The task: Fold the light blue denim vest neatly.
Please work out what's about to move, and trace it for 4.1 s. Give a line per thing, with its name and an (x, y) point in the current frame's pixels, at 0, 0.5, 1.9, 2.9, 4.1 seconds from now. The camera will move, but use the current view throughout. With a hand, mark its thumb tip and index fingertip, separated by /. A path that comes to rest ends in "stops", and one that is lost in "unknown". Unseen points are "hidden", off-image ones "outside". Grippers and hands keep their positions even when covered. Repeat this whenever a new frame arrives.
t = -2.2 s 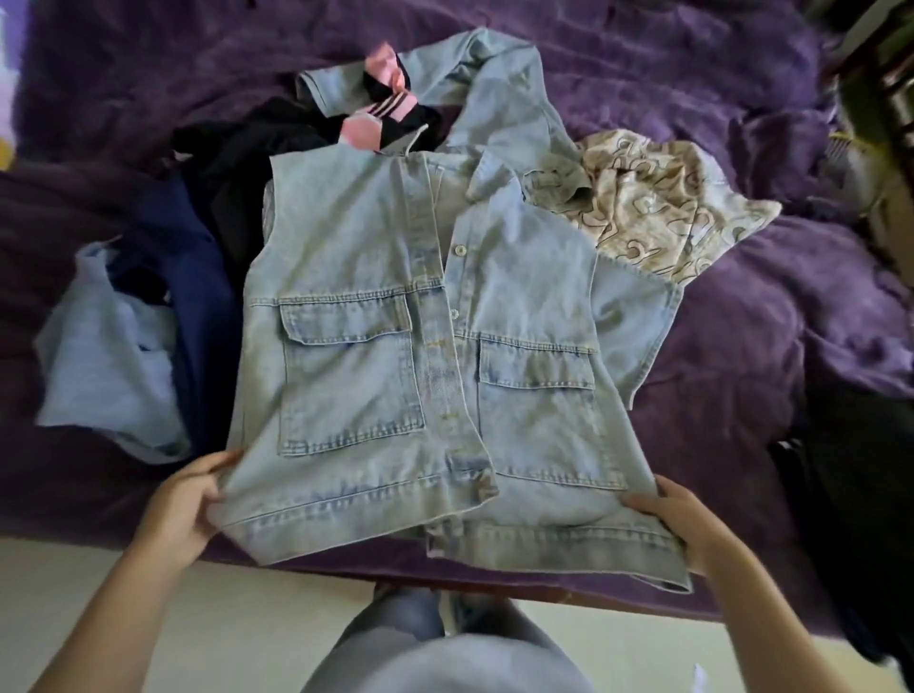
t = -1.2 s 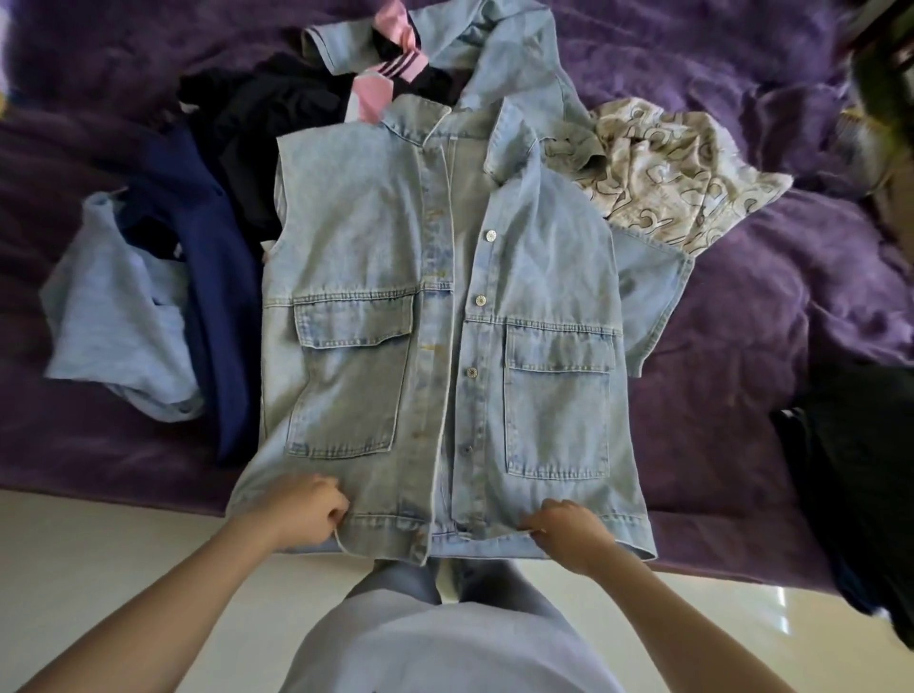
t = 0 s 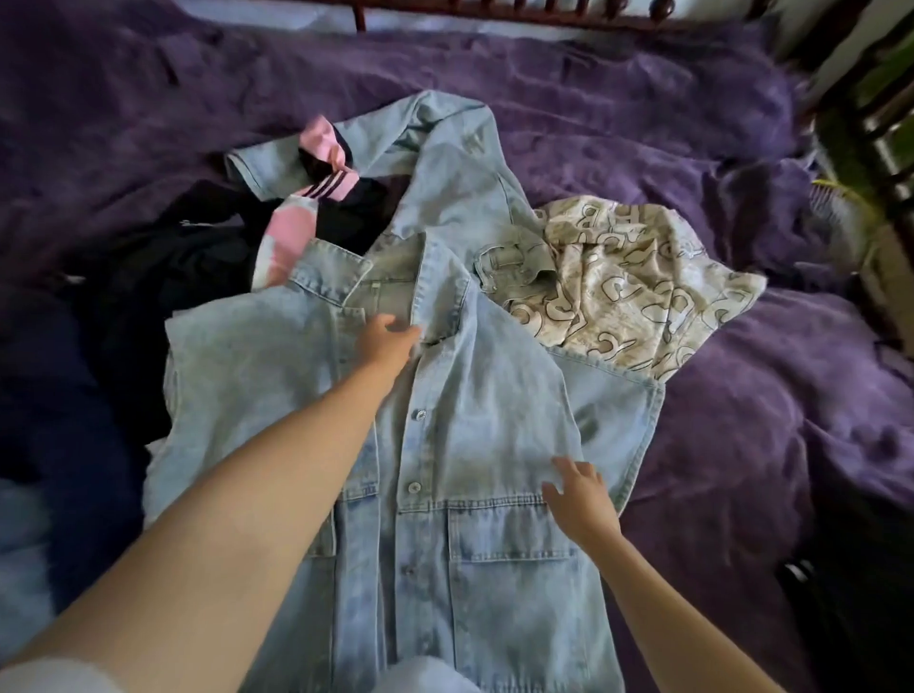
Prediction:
light blue denim vest: (393, 493) (385, 478) (350, 463) (370, 526) outside
left hand: (417, 328)/(403, 325) (365, 260)/(358, 253) (163, 329)/(173, 315) (233, 419)/(248, 376) outside
right hand: (546, 479)/(552, 452) (528, 469)/(535, 446) (482, 323)/(498, 324) (493, 402)/(471, 366) outside

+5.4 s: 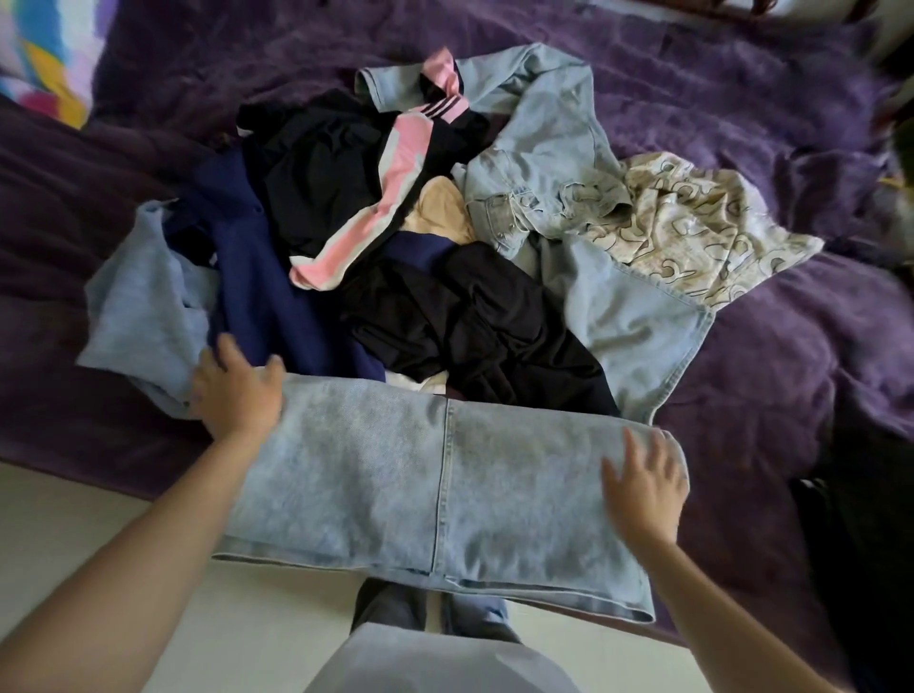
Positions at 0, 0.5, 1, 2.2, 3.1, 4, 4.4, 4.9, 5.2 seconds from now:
light blue denim vest: (446, 493) (445, 494) (451, 499) (386, 484) (367, 466) (364, 454) (398, 419) outside outside
left hand: (270, 360)/(223, 344) (272, 509)/(250, 472) (365, 449)/(351, 400) (334, 441)/(326, 434) (309, 598)/(349, 507) (330, 506)/(343, 504) (376, 383)/(362, 386) outside outside
right hand: (608, 452)/(627, 427) (631, 546)/(651, 538) (621, 557)/(638, 546) (418, 528)/(422, 480) (458, 586)/(422, 510) (418, 632)/(400, 491) (505, 413)/(482, 357) outside outside

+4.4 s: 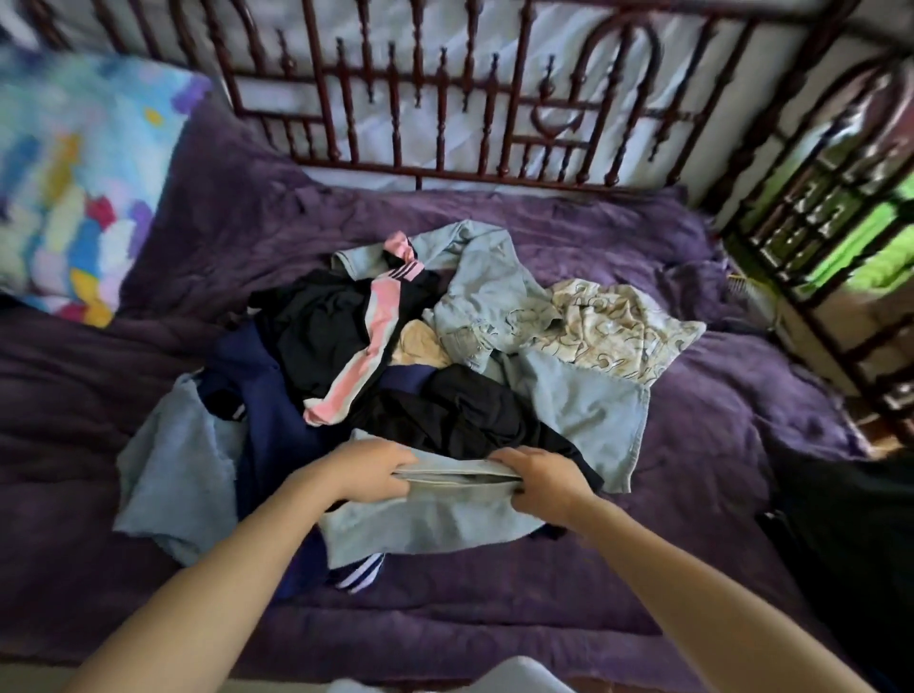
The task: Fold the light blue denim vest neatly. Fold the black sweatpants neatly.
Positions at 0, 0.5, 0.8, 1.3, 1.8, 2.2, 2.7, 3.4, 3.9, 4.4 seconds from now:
light blue denim vest: (436, 500) (787, 364) outside outside outside outside outside hidden hidden hidden
left hand: (408, 479)/(399, 482) (724, 321)/(745, 300) outside (816, 471)/(828, 430) (833, 480)/(841, 442) (855, 485)/(857, 450) (875, 476)/(850, 440) (471, 467)/(444, 439) (314, 469)/(295, 445) (340, 448)/(334, 425)
right hand: (512, 487)/(484, 446) (847, 391)/(828, 329) outside outside outside outside outside (633, 417)/(628, 435) (457, 452)/(465, 425) (422, 450)/(435, 430)

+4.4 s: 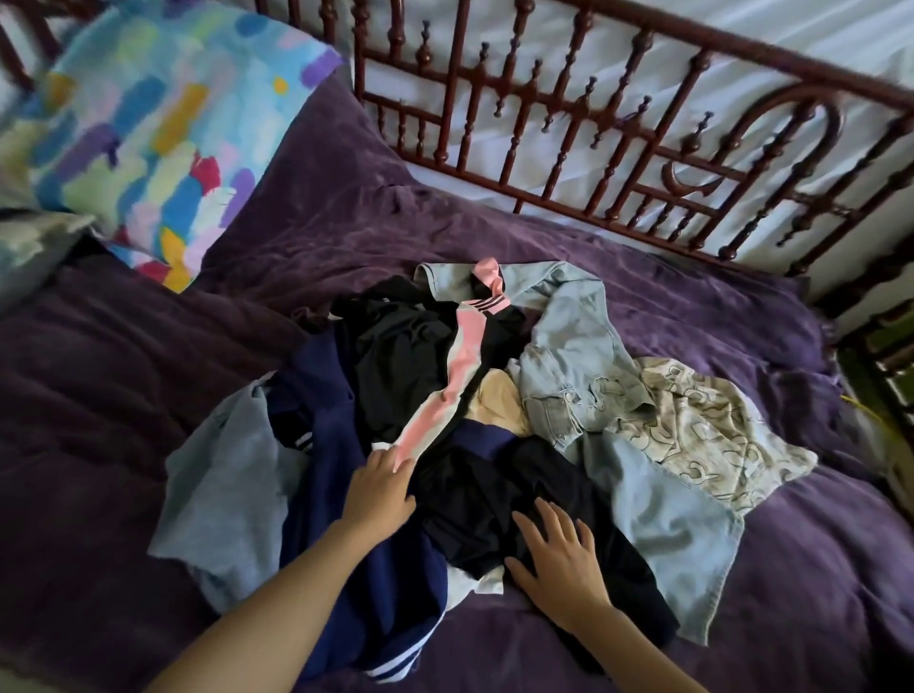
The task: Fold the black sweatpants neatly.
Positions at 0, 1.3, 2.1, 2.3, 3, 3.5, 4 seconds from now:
black sweatpants with pink stripes: (414, 364) (442, 391) (683, 294) (680, 306) (571, 374) (503, 430) (623, 403)
left hand: (404, 521)/(401, 489) (591, 443)/(621, 420) outside unknown
right hand: (507, 568)/(518, 536) (526, 481)/(539, 442) unknown

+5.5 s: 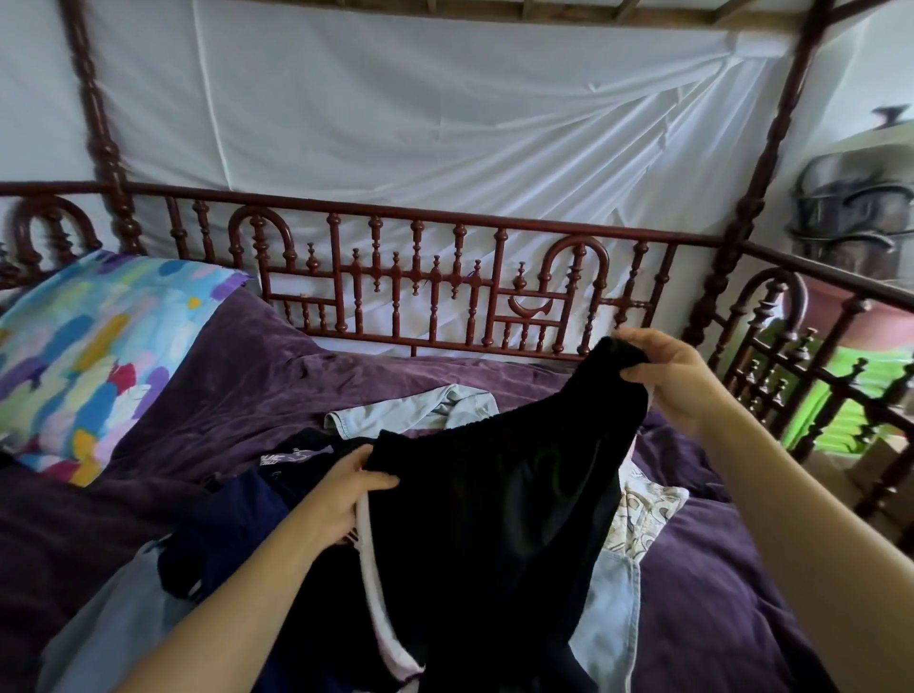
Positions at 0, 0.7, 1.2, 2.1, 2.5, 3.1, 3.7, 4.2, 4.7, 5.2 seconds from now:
black sweatpants with pink stripes: (500, 543) (610, 493) outside (437, 665) (201, 626) (233, 674) (308, 641) (360, 670) (388, 638) (324, 623)
left hand: (407, 490)/(407, 462) (550, 329)/(525, 336) outside (262, 630)/(263, 624) outside (187, 633)/(180, 614) (388, 609)/(384, 594) (431, 587)/(426, 559) (414, 542)/(413, 540) outside/(431, 661)
right hand: (621, 382)/(601, 344) (793, 331)/(797, 329) outside (470, 493)/(473, 497) (146, 416)/(181, 374) outside/(458, 691) outside (598, 647)/(619, 639) (617, 609)/(620, 599) outside/(576, 685)

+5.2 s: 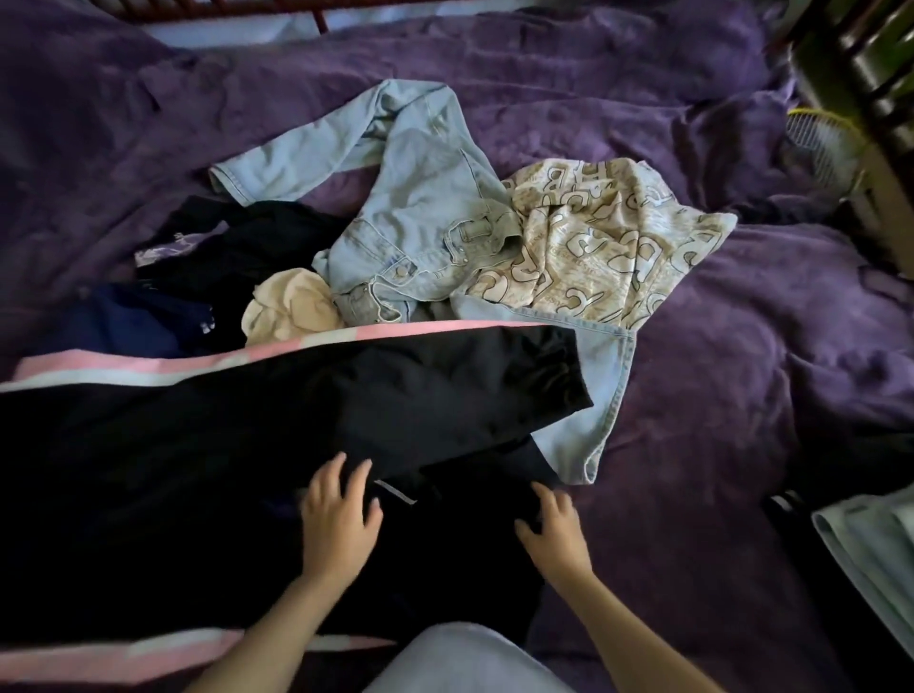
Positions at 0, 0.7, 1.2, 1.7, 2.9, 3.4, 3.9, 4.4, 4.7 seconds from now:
black sweatpants with pink stripes: (214, 486) (196, 513) (182, 508) (195, 514) (198, 519) (186, 536) (225, 518) (225, 518) (223, 507)
left hand: (368, 534)/(365, 485) (284, 602)/(274, 540) (244, 670)/(223, 608) (221, 689)/(221, 628) outside/(103, 688) outside outside/(137, 662) outside outside
right hand: (517, 518)/(535, 477) (552, 565)/(545, 567) (588, 603)/(609, 583) (551, 550)/(563, 552) (652, 684)/(658, 688) outside/(597, 671) (472, 669)/(489, 637) (233, 503)/(257, 467) (113, 461)/(141, 418)

